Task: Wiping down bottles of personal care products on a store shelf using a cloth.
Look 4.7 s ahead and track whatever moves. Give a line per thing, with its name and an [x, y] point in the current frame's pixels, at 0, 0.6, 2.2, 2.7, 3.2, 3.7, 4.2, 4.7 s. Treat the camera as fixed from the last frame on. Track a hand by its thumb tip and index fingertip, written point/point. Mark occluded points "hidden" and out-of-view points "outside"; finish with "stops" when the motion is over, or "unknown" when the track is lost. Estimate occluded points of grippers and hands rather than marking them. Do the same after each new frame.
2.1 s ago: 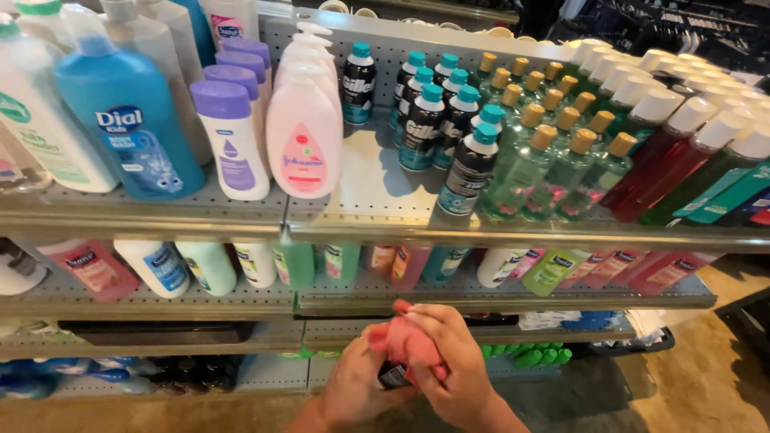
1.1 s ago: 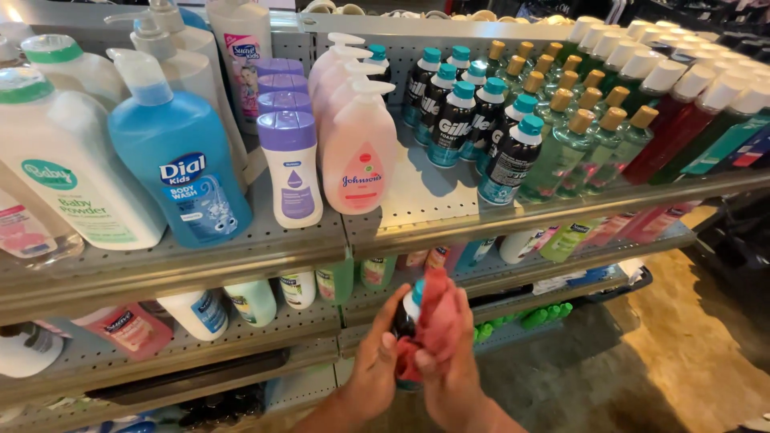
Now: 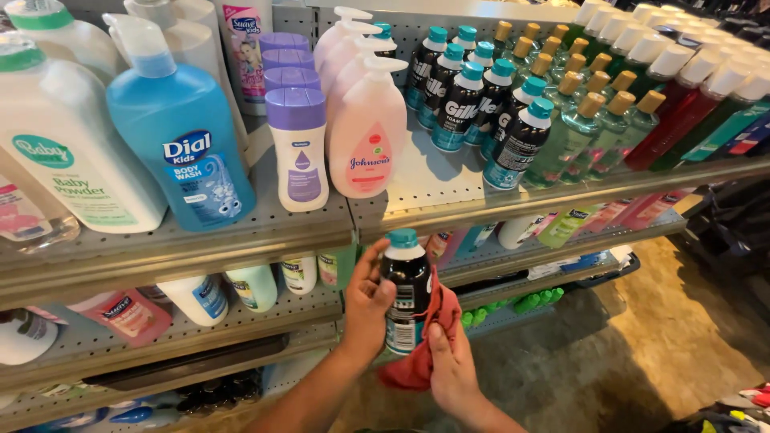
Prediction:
red cloth: [430, 339] [439, 305] [541, 22] [446, 29] [438, 51] [429, 66] [423, 69] [420, 70]
black Gillette shaving foam can with teal cap: [404, 292] [409, 305] hidden hidden [403, 61] [397, 72] hidden hidden
left hand: [393, 285]/[389, 249] [426, 312]/[409, 260] unknown
right hand: [433, 330]/[431, 296] [433, 313]/[442, 267] outside/[516, 15] outside/[422, 2] [409, 35]/[398, 9] [397, 47]/[391, 22] stops

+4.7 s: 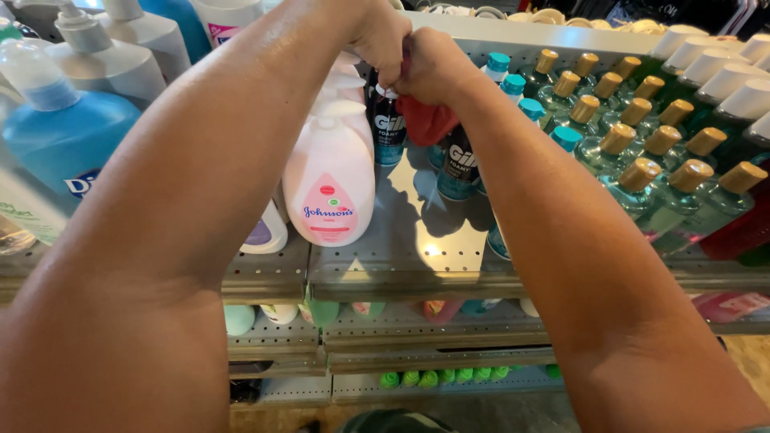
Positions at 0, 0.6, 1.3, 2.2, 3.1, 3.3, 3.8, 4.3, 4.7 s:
red cloth: [426, 117] [549, 88] [518, 140] outside outside outside outside outside outside
black Gillette shaving foam can with teal cap: [460, 160] [460, 160] [475, 147] [448, 386] outside outside outside outside outside
right hand: [395, 86]/[401, 59] [498, 62]/[509, 46] [507, 135]/[503, 116] outside outside outside outside outside outside

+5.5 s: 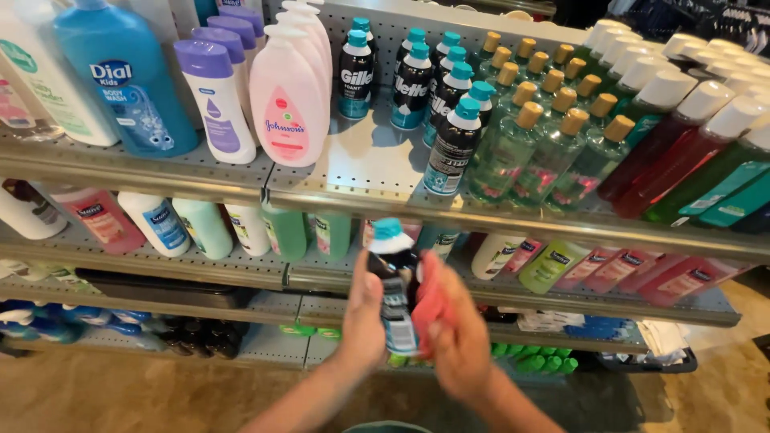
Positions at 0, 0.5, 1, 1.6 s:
red cloth: [431, 303] [428, 301] [430, 298] [406, 315]
black Gillette shaving foam can with teal cap: [396, 286] [395, 291] [401, 316] [382, 270]
left hand: [371, 281]/[388, 243] [370, 290]/[381, 253] [400, 317]/[404, 267] [383, 277]/[367, 249]
right hand: [431, 325]/[427, 271] [423, 329]/[425, 278] [428, 319]/[430, 254] [395, 352]/[408, 296]

